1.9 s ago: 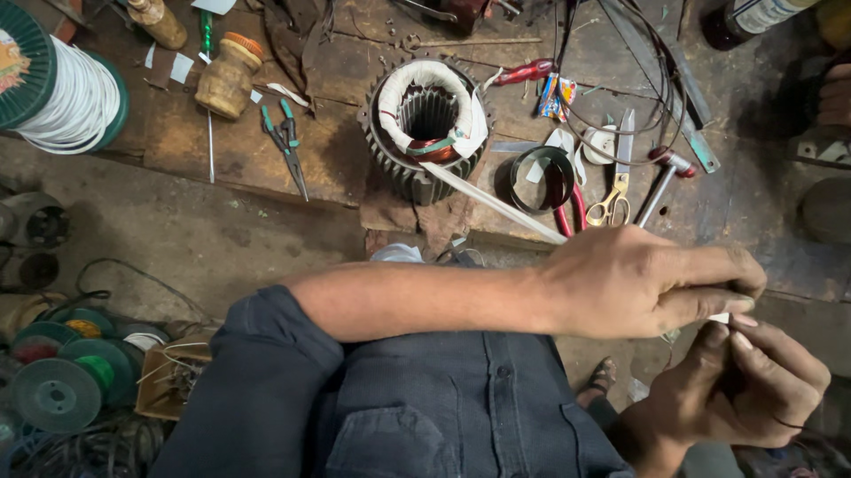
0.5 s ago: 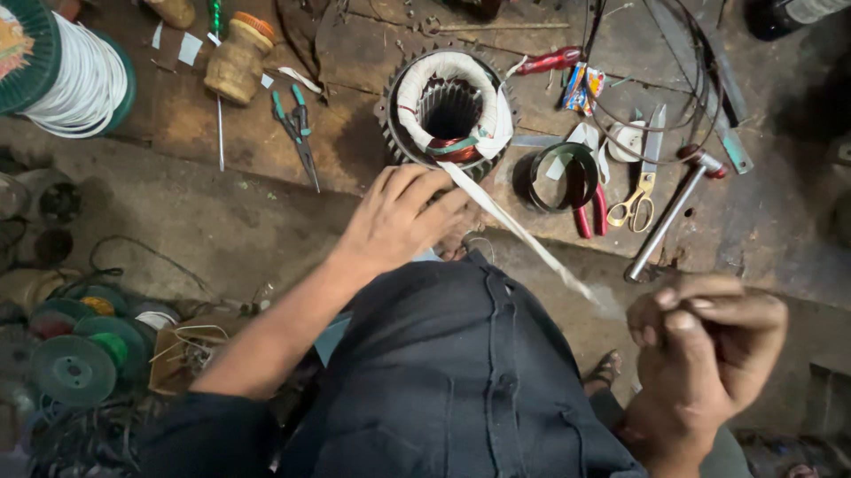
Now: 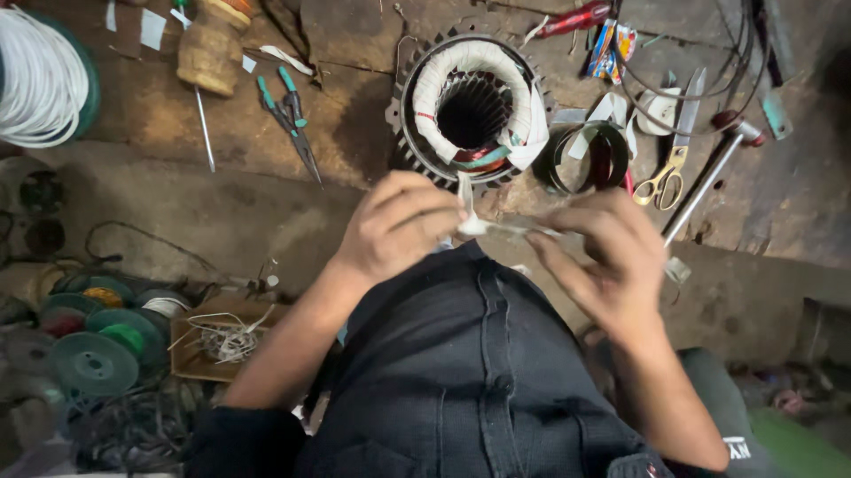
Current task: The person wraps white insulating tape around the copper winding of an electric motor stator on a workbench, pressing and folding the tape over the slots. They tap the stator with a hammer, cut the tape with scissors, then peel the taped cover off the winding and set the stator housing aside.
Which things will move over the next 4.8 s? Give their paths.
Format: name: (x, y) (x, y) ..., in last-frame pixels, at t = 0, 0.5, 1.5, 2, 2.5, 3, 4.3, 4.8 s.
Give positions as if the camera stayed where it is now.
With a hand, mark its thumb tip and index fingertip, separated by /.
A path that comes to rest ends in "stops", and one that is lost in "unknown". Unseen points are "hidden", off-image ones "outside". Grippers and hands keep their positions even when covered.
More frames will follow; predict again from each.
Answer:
finned motor stator with taped winding: (472, 109) (472, 109) (503, 71) (511, 72) (512, 84) (514, 98) (507, 69) (509, 76)
white cloth tape strip: (484, 227) (487, 217) (515, 143) (529, 150) (569, 162) (590, 135) (559, 95) (552, 94)
thin copper wire needle: (543, 228) (563, 202) (614, 135) (585, 108) (578, 131) (571, 151) hidden hidden
left hand: (453, 229)/(458, 215) (467, 197)/(482, 184) (491, 130)/(501, 121) (502, 141)/(520, 121) (496, 164)/(518, 144) (507, 185)/(508, 177) (503, 130)/(496, 113) (512, 115)/(505, 73)
right hand: (536, 236)/(553, 218) (508, 222)/(502, 206) (607, 142)/(622, 75) (628, 107)/(623, 108) (568, 196)/(565, 165) (636, 176)/(629, 144) (501, 183)/(529, 164) (503, 198)/(494, 192)

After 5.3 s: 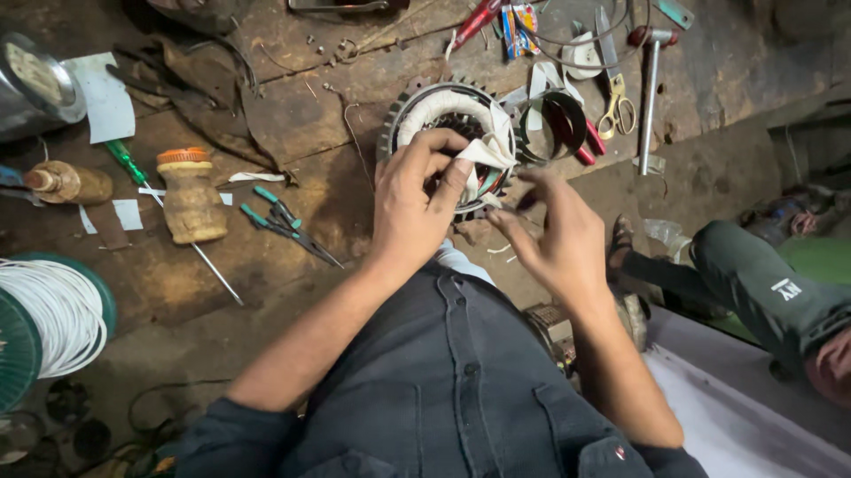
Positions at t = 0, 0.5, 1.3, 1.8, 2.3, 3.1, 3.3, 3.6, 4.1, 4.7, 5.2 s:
white cloth tape strip: (487, 149) (497, 205) (512, 259) (515, 283) (491, 276) (437, 226) (447, 224) (459, 226) (466, 239) (465, 253) (468, 253)
red-headed hammer with steel handle: (649, 96) (649, 96) (649, 96) (649, 96) (649, 96) (694, 48) (703, 97) (625, 149) (589, 179) (555, 170) (572, 139)
left hand: (466, 160)/(457, 147) (483, 145)/(470, 151) (480, 196)/(467, 181) (483, 208)/(462, 188) (423, 232)/(451, 246) (395, 215)/(430, 232) (402, 210)/(430, 229) (423, 212)/(440, 225) (435, 222)/(447, 224) (438, 234)/(450, 242) (441, 238)/(453, 254)
right hand: (496, 217)/(523, 183) (516, 234)/(527, 236) (581, 378)/(571, 368) (590, 378)/(569, 390) (596, 455)/(552, 382) (712, 91)/(707, 44) (691, 129)/(681, 104) (642, 172)/(617, 156) (631, 204)/(602, 177) (620, 192)/(620, 192) (609, 167)/(601, 168)

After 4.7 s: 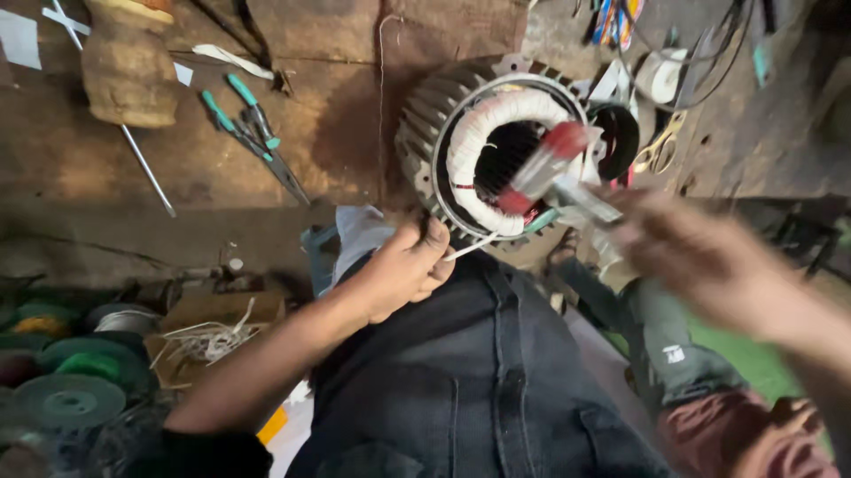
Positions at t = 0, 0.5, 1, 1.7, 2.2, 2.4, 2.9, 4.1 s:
finned motor stator with taped winding: (505, 155) (505, 154) (504, 152) (504, 141) (494, 132) (480, 113) (499, 157) (499, 157)
white cloth tape strip: (463, 251) (468, 254) (472, 256) (453, 219) (440, 197) (424, 171) (470, 261) (483, 297)
red-headed hammer with steel handle: (594, 203) (635, 183) (617, 145) (728, 142) (681, 177) stops
left hand: (443, 221)/(449, 230) (446, 229)/(449, 246) (449, 228)/(449, 248) (428, 190)/(396, 167) (411, 170)/(375, 125) (395, 141)/(359, 97) (459, 289)/(466, 278) (453, 258)/(477, 241)
right hand: (655, 264)/(652, 261) (668, 243)/(656, 237) (653, 203)/(634, 143) (710, 160)/(740, 125) (666, 95)/(666, 41) (574, 76)/(546, 13) (540, 248)/(516, 233) (482, 268)/(498, 259)

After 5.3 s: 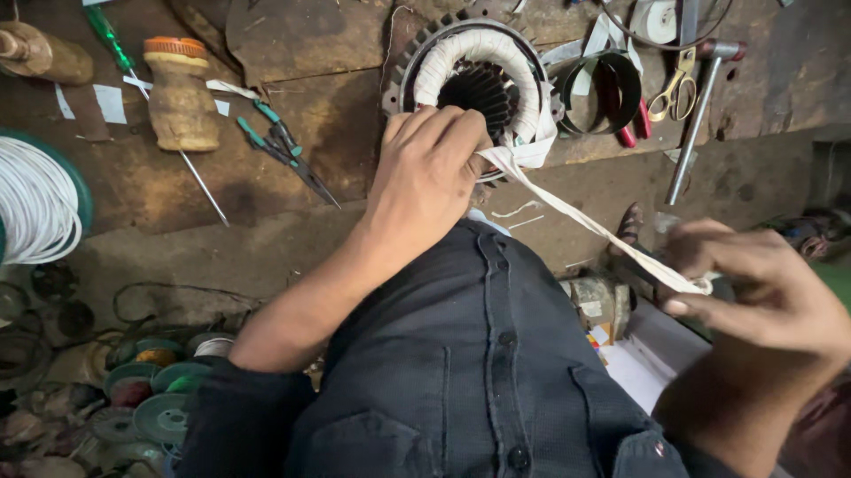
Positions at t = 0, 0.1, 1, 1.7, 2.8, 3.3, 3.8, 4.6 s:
white cloth tape strip: (592, 226) (594, 222) (526, 193) (541, 181) (503, 197) (492, 164) (515, 84) (536, 227)
left hand: (478, 155)/(475, 146) (478, 158)/(477, 143) (479, 168)/(490, 149) (487, 184)/(489, 164) (488, 194)/(492, 193) (486, 161)/(480, 144) (492, 120)/(461, 92) (478, 167)/(482, 130)
right hand: (675, 310)/(681, 296) (679, 296)/(684, 276) (757, 130)/(759, 108) (624, 177)/(625, 160) (544, 152)/(509, 125) (529, 138)/(497, 110) (521, 265)/(524, 251) (563, 239)/(538, 244)

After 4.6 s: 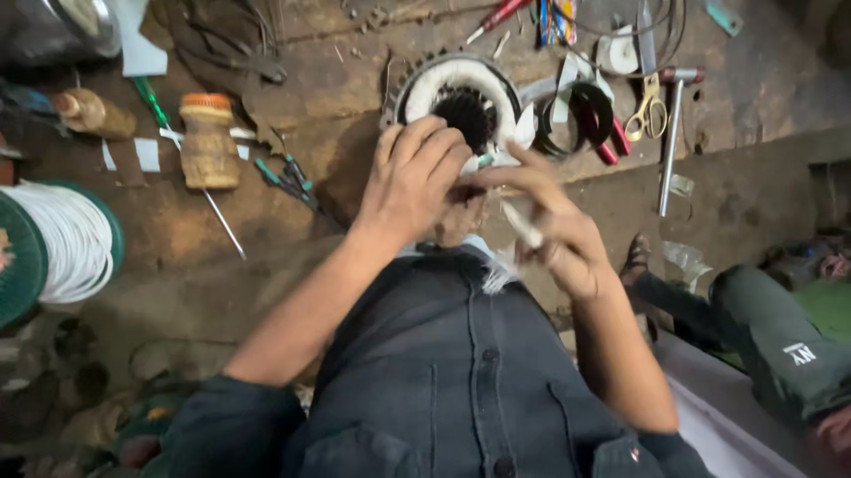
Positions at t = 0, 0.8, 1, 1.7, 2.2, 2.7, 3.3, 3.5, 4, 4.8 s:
white cloth tape strip: (521, 226) (510, 249) (513, 251) (514, 249) (510, 203) (487, 151) (526, 159) (525, 169) (506, 188) (529, 186)
thin copper wire needle: hidden (538, 239) (537, 228) (533, 199) (531, 179) (512, 133) (576, 177) (571, 149) (498, 155) (497, 149)
left hand: (466, 181)/(466, 148) (484, 220)/(475, 210) (489, 229)/(492, 210) (474, 217)/(482, 193) (467, 200)/(463, 176) (478, 179)/(461, 146) (463, 175)/(472, 161) (469, 176)/(476, 162) (480, 186)/(488, 162) (487, 193)/(492, 201)
right hand: (545, 231)/(526, 243) (540, 309)/(537, 292) (532, 284)/(538, 260) (500, 221)/(505, 206) (512, 183)/(523, 169) (499, 148)/(503, 125) (639, 163)/(634, 152) (638, 152)/(634, 126) (525, 165)/(528, 149) (569, 131)/(564, 120)

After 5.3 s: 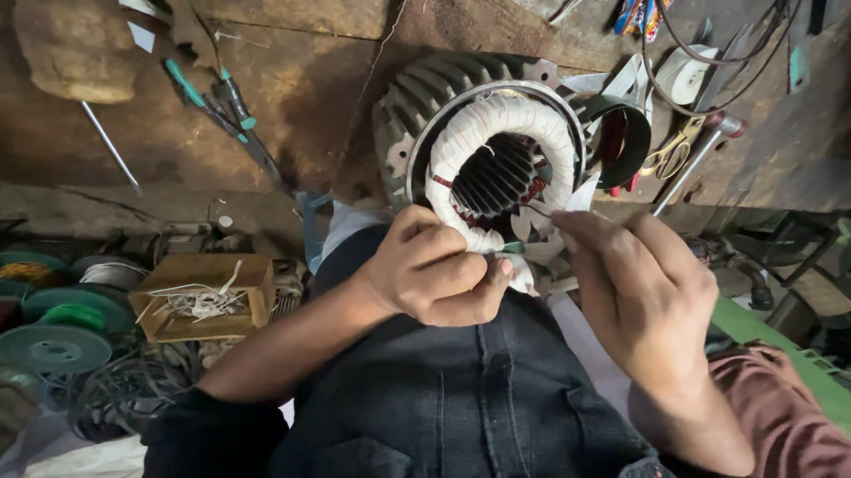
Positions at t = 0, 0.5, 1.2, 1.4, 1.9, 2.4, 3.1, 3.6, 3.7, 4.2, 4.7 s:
finned motor stator with taped winding: (489, 162) (481, 152) (503, 165) (500, 162) (492, 153) (481, 140) (481, 152) (489, 166) (489, 166) (489, 166) (495, 153)
white cloth tape strip: (520, 275) (511, 235) (516, 239) (583, 280) (518, 203) (533, 239) (526, 271) (478, 273) (471, 248) (472, 264) (488, 252)
left hand: (497, 261)/(505, 280) (499, 234)/(505, 219) (517, 203)/(501, 156) (520, 198)/(503, 186) (501, 213)/(492, 189) (480, 196)/(476, 175) (472, 193)/(481, 171) (446, 223)/(456, 213) (468, 258)/(450, 242) (462, 280)/(456, 265) (499, 240)/(511, 225)
right hand: (575, 235)/(563, 215) (520, 201)/(494, 186) (581, 272)/(578, 267) (640, 325)/(639, 314) (523, 246)/(549, 205) (563, 222)/(514, 213) (508, 323)/(498, 307) (516, 432)/(508, 393) (533, 386)/(530, 343) (538, 231)/(564, 207) (494, 283)/(496, 269)

